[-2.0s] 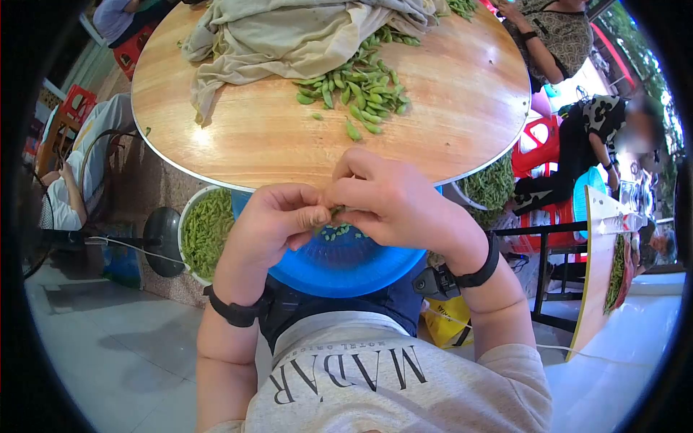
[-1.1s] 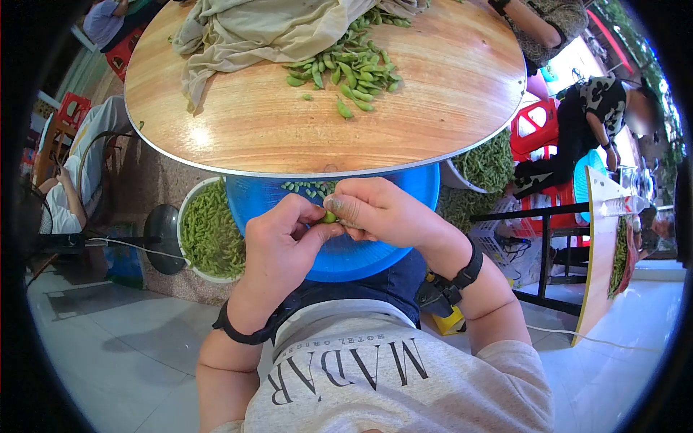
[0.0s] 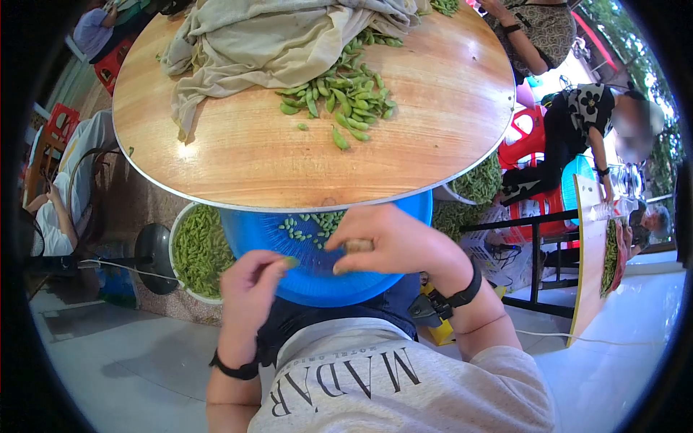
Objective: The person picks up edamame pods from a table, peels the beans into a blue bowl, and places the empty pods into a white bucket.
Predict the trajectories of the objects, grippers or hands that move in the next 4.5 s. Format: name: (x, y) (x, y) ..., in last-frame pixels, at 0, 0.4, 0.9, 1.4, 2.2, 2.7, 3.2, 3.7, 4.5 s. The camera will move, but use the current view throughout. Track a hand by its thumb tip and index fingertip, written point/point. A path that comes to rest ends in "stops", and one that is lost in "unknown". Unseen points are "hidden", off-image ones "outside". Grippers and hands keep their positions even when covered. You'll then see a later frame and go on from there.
green edamame pod: (340, 140) (330, 150) (325, 230) (330, 248) (325, 258) hidden hidden hidden hidden
green edamame pod: (360, 135) (360, 135) (360, 135) (360, 135) (360, 135) (360, 136) (333, 192) (337, 247) (326, 252)
left hand: (283, 263)/(282, 261) (242, 237)/(238, 212) (327, 242)/(322, 231) (329, 257)/(323, 248) (319, 252)/(317, 249) (212, 264)/(213, 248) (306, 218)/(311, 202) (331, 263)/(332, 254) (324, 259)/(324, 253)
right hand: (343, 261)/(339, 243) (344, 155)/(347, 148) (346, 203)/(343, 239) (332, 234)/(342, 259) (339, 245)/(344, 227) (368, 143)/(371, 135) (346, 201)/(346, 189) (375, 214)/(364, 243) (334, 242)/(335, 264)

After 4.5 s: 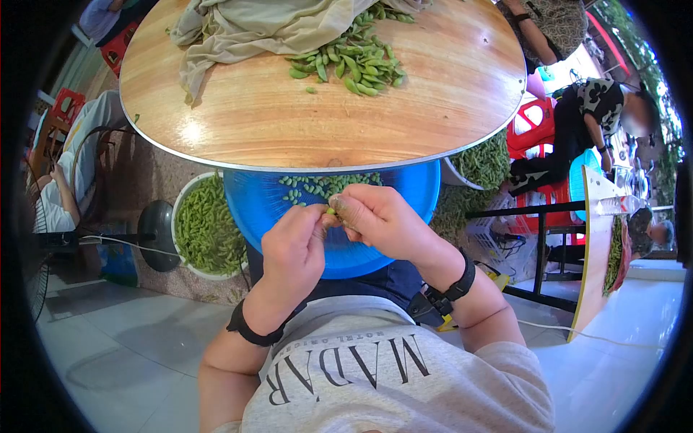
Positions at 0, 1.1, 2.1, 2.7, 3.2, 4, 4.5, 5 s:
green edamame pod: (329, 214) (330, 220) (261, 208) hidden hidden hidden hidden hidden
green edamame pod: (352, 86) (352, 86) (352, 86) (295, 179) (332, 211) (341, 203) (328, 231) (336, 211)
left hand: (327, 218)/(327, 212) (328, 215)/(327, 226) (255, 216)/(257, 218) (296, 201)/(290, 170) (327, 215)/(327, 207) (331, 211)/(332, 214) (320, 216)/(318, 222) (321, 205)/(325, 218)
right hand: (338, 198)/(337, 224) (344, 219)/(338, 209) (362, 106)/(370, 104) (300, 183)/(299, 177) (343, 189)/(338, 216) (350, 206)/(355, 220) (339, 234)/(346, 220) (345, 212)/(353, 195)

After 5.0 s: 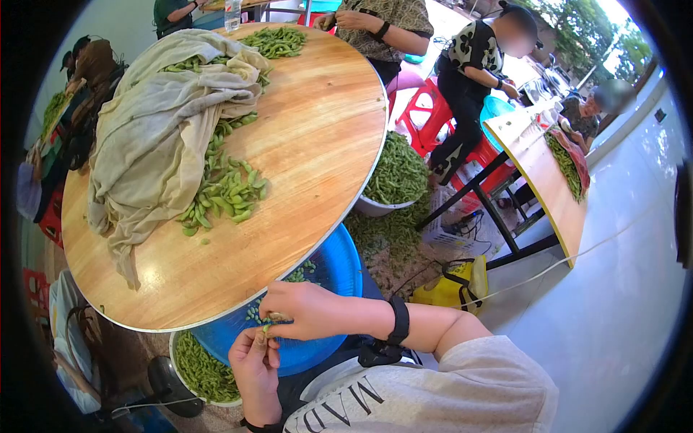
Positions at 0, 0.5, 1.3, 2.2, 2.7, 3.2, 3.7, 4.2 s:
green edamame pod: (243, 216) (243, 216) (239, 257) (264, 336) (267, 327) (266, 325) (271, 323) (263, 333)
left hand: (256, 329)/(265, 336) (258, 319)/(263, 325) (197, 348)/(187, 337) (269, 344)/(261, 341) (269, 337)/(263, 335) (268, 333)/(268, 332) (266, 332)/(271, 327) (253, 341)/(253, 334)
right hand: (270, 329)/(269, 314) (268, 326)/(265, 315) (247, 254)/(244, 246) (259, 323)/(275, 339) (263, 324)/(280, 335) (266, 325)/(279, 333) (274, 333)/(271, 320) (282, 315)/(277, 308)

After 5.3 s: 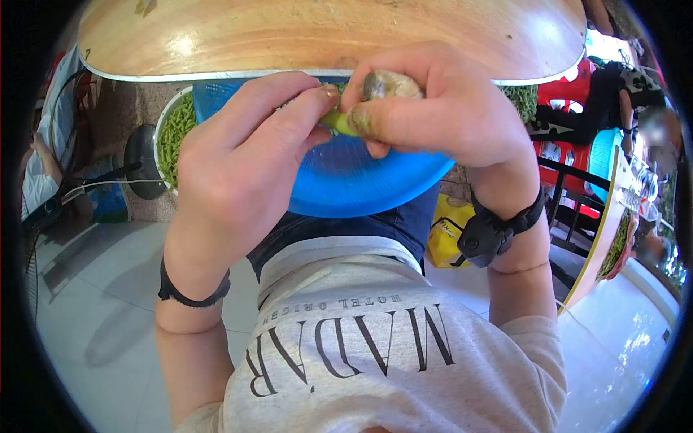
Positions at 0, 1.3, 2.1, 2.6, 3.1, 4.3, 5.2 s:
green edamame pod: (342, 122) (335, 142) (342, 135) (341, 125) (334, 140) (321, 126) hidden
left hand: (309, 122)/(325, 90) (336, 161)/(322, 155) (340, 157)/(326, 157) (322, 132)/(327, 144) (318, 132)/(320, 140) (303, 139)/(298, 114) (312, 81)/(329, 48)
right hand: (360, 114)/(370, 128) (358, 119)/(352, 161) (352, 123)/(354, 155) (352, 123)/(350, 146) (347, 139)/(352, 123) (353, 142)/(357, 131) (410, 49)/(380, 21)

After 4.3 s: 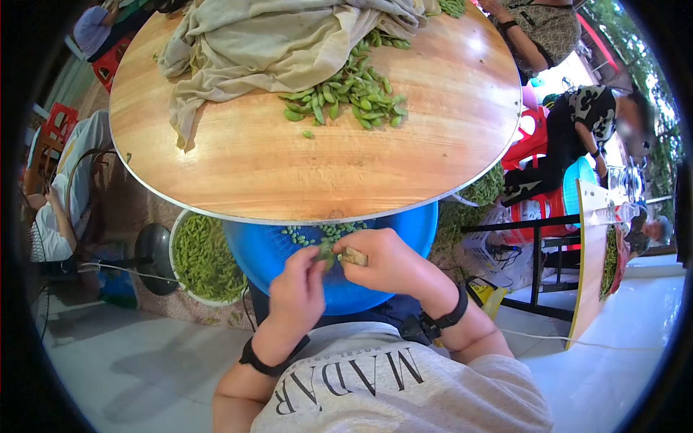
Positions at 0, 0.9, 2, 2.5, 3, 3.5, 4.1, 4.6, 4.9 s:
green edamame pod: hidden (340, 221) (342, 256) (340, 258) (335, 279) (314, 270) hidden hidden hidden
beige cloth: (276, 48) (276, 48) (276, 48) (276, 48) (276, 48) (276, 48) (276, 48) outside (312, 1)
bunch of green edamame pods: (350, 94) (350, 94) (350, 94) (350, 94) (350, 94) (350, 94) (350, 94) (344, 95) (346, 116)
left hand: (315, 263)/(312, 249) (321, 237)/(328, 217) (342, 264)/(336, 255) (325, 265)/(328, 264) (326, 280)/(327, 281) (308, 275)/(310, 275) (231, 239)/(234, 205) (283, 87)/(294, 56) (280, 116)/(276, 94)
right hand: (346, 262)/(348, 255) (366, 221)/(351, 205) (350, 243)/(352, 265) (347, 259)/(348, 250) (348, 279)/(334, 267) (319, 277)/(314, 262) (377, 48)/(373, 49) (327, 68)/(321, 57) (340, 112)/(330, 98)

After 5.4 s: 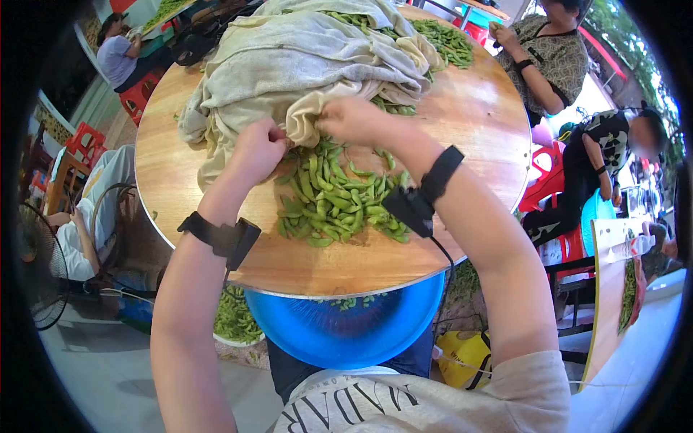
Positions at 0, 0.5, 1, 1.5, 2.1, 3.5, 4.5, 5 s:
green edamame pod: hidden hidden hidden hidden hidden (284, 322) (322, 331) (328, 340)
beige cloth: (301, 74) (293, 93) (291, 86) (288, 82) (289, 97) (266, 174) stops
left hand: (285, 140)/(282, 134) (295, 188)/(304, 173) (249, 141)/(257, 131) (264, 157)/(268, 138) (280, 186)/(294, 171) (295, 332)/(300, 327) (321, 341)/(315, 335) (316, 337)/(323, 341)
right hand: (321, 127)/(318, 121) (354, 159)/(348, 152) (332, 161)/(328, 154) (313, 144)/(302, 128) (342, 184)/(335, 173) (333, 337)/(331, 327) (328, 330)/(330, 339) (339, 345)/(345, 341)

